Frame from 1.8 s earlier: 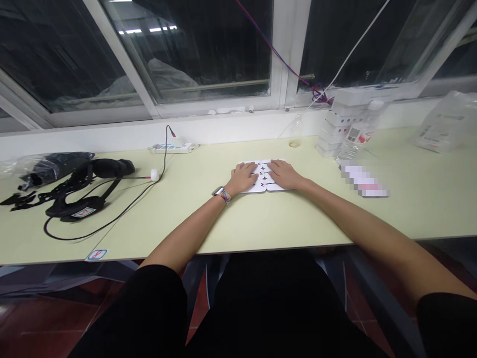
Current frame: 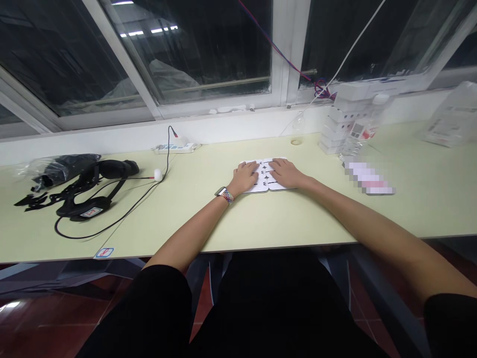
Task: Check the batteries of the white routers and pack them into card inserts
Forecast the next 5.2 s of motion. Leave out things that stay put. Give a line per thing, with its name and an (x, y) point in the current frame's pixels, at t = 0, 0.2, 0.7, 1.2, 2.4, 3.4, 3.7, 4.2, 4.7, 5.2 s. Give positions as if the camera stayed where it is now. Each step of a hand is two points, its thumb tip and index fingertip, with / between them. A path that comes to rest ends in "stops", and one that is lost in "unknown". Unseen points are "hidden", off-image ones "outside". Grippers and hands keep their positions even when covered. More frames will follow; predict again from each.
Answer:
left hand: (256, 173)/(261, 165) (256, 173)/(260, 165) (255, 173)/(260, 165) (257, 173)/(260, 166) (233, 167)/(234, 164) stops
right hand: (270, 170)/(267, 165) (270, 170)/(267, 166) (270, 170)/(267, 166) (269, 171)/(267, 166) (292, 161)/(290, 162) stops

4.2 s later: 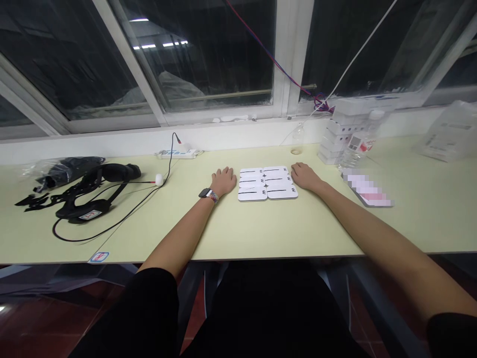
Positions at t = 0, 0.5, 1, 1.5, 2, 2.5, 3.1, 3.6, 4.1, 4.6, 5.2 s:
white router with black stripe: (282, 193) (282, 193) (282, 193) (282, 193) (282, 193) (279, 194) (289, 209) (268, 221) (264, 217) stops
left hand: (235, 174)/(235, 172) (235, 174)/(235, 172) (235, 174)/(234, 172) (234, 174)/(234, 173) (234, 174)/(234, 172) (234, 174)/(235, 173) (234, 173)/(235, 172) (264, 210)/(268, 194) (263, 227)/(272, 204) (263, 227)/(271, 203) (264, 227)/(272, 197)
right hand: (293, 170)/(290, 172) (293, 170)/(291, 172) (293, 170)/(291, 173) (293, 170)/(291, 172) (293, 171)/(292, 173) (283, 194)/(277, 192) (296, 219)/(287, 206) (273, 207)/(284, 217) (286, 221)/(278, 224) (285, 221)/(283, 226) (280, 217)/(276, 222)

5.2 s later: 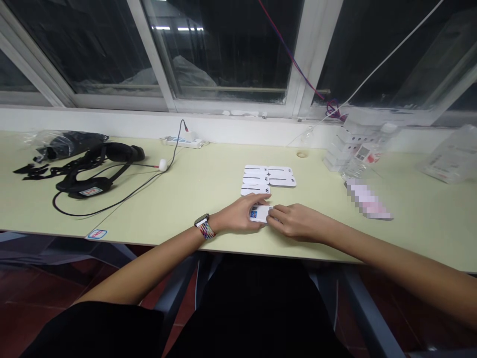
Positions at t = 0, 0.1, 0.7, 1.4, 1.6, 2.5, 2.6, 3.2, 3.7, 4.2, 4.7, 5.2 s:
white router with black stripe: (265, 214) (264, 214) (266, 215) (265, 214) (265, 216) (259, 216) (255, 218) (261, 222) (262, 223) (263, 222) (265, 218) (261, 218)
white router back cover: (263, 214) (263, 213) (265, 214) (266, 213) (283, 201) (315, 200) stops
black router battery: hidden hidden hidden hidden (264, 214) (256, 214) (253, 216) hidden hidden hidden (264, 216) (268, 207)
left hand: (263, 225)/(274, 196) (263, 224)/(273, 196) (263, 225)/(273, 192) (261, 226)/(273, 197) (262, 226)/(271, 192) (251, 224)/(254, 192) stops
right hand: (280, 217)/(275, 221) (281, 216)/(275, 221) (274, 223)/(265, 208) (276, 221)/(270, 212) (293, 204)/(294, 210) (267, 214)/(267, 218) (261, 217)/(261, 219) (257, 216)/(260, 214) (257, 217)/(260, 216) (258, 217)/(260, 216) (260, 200)/(253, 199) (265, 214)/(263, 206)

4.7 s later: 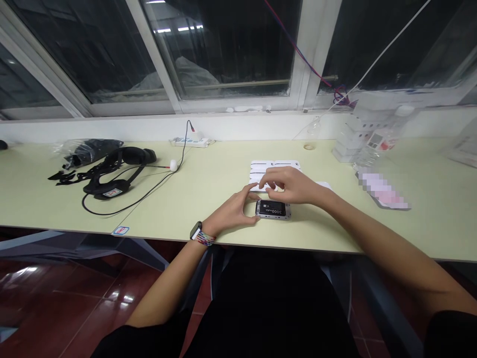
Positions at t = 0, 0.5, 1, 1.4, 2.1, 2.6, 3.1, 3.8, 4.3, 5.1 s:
black router battery: (272, 209) (276, 200) (300, 208) (300, 207) (300, 207) (300, 207) (300, 206) (276, 199) (272, 206) (274, 207)
right hand: (267, 193)/(261, 193) (273, 207)/(270, 200) (314, 214)/(309, 201) (314, 214)/(307, 199) (313, 214)/(305, 198) (314, 214)/(306, 198) (314, 213)/(306, 197) (271, 207)/(263, 191) (270, 205)/(260, 190) (317, 192)/(322, 178)

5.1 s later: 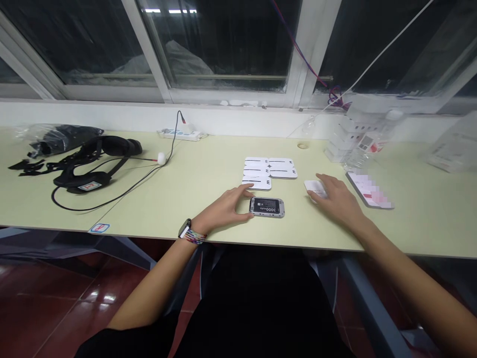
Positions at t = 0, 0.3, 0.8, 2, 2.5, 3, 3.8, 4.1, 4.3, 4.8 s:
white router with black stripe: (267, 207) (267, 207) (264, 208) (265, 209) (266, 207) (264, 208) (261, 208) (264, 210) (266, 205) (283, 201)
white router back cover: (315, 189) (314, 187) (287, 205) (265, 208) (266, 206) (264, 206) (262, 207) (265, 208) hidden hidden
left hand: (253, 215)/(257, 184) (253, 215)/(256, 182) (253, 215)/(256, 182) (253, 216)/(257, 202) (253, 216)/(257, 195) (254, 216)/(257, 192) (253, 220)/(260, 197) (258, 217)/(265, 205) (255, 210)/(263, 203) (253, 207)/(260, 195)
right hand: (309, 192)/(314, 178) (317, 195)/(316, 184) (290, 196)/(284, 195) (272, 216)/(263, 203) (273, 211)/(280, 176) (266, 228)/(267, 189) (266, 219)/(259, 190) (278, 215)/(265, 201) (278, 210)/(267, 203) (294, 198)/(289, 196)

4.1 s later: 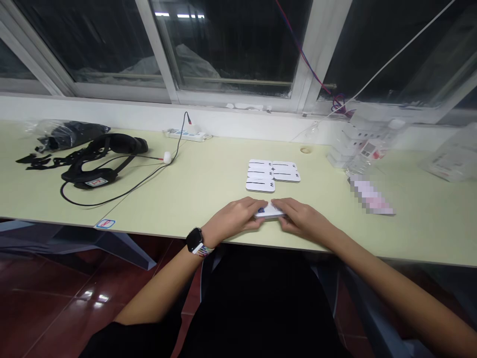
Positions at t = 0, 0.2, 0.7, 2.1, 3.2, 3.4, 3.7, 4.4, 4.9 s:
white router with black stripe: (270, 211) (274, 206) (291, 202) (283, 158) (282, 164) stops
white router with black stripe: (286, 177) (286, 177) (286, 177) (286, 177) (286, 188) (285, 189) (285, 189) (290, 196) (279, 208)
left hand: (262, 218)/(269, 206) (259, 211)/(266, 205) (257, 208)/(264, 197) (255, 211)/(263, 205) (255, 211)/(263, 205) (255, 211)/(263, 206) (255, 211)/(263, 205) (256, 211)/(263, 205) (264, 221)/(269, 196)
right hand: (281, 217)/(269, 203) (282, 212)/(271, 204) (297, 201)/(293, 199) (280, 158)/(277, 154) (280, 169)/(276, 168) (280, 170)/(277, 167) (280, 170)/(276, 168) (293, 204)/(283, 195) (282, 211)/(273, 207)

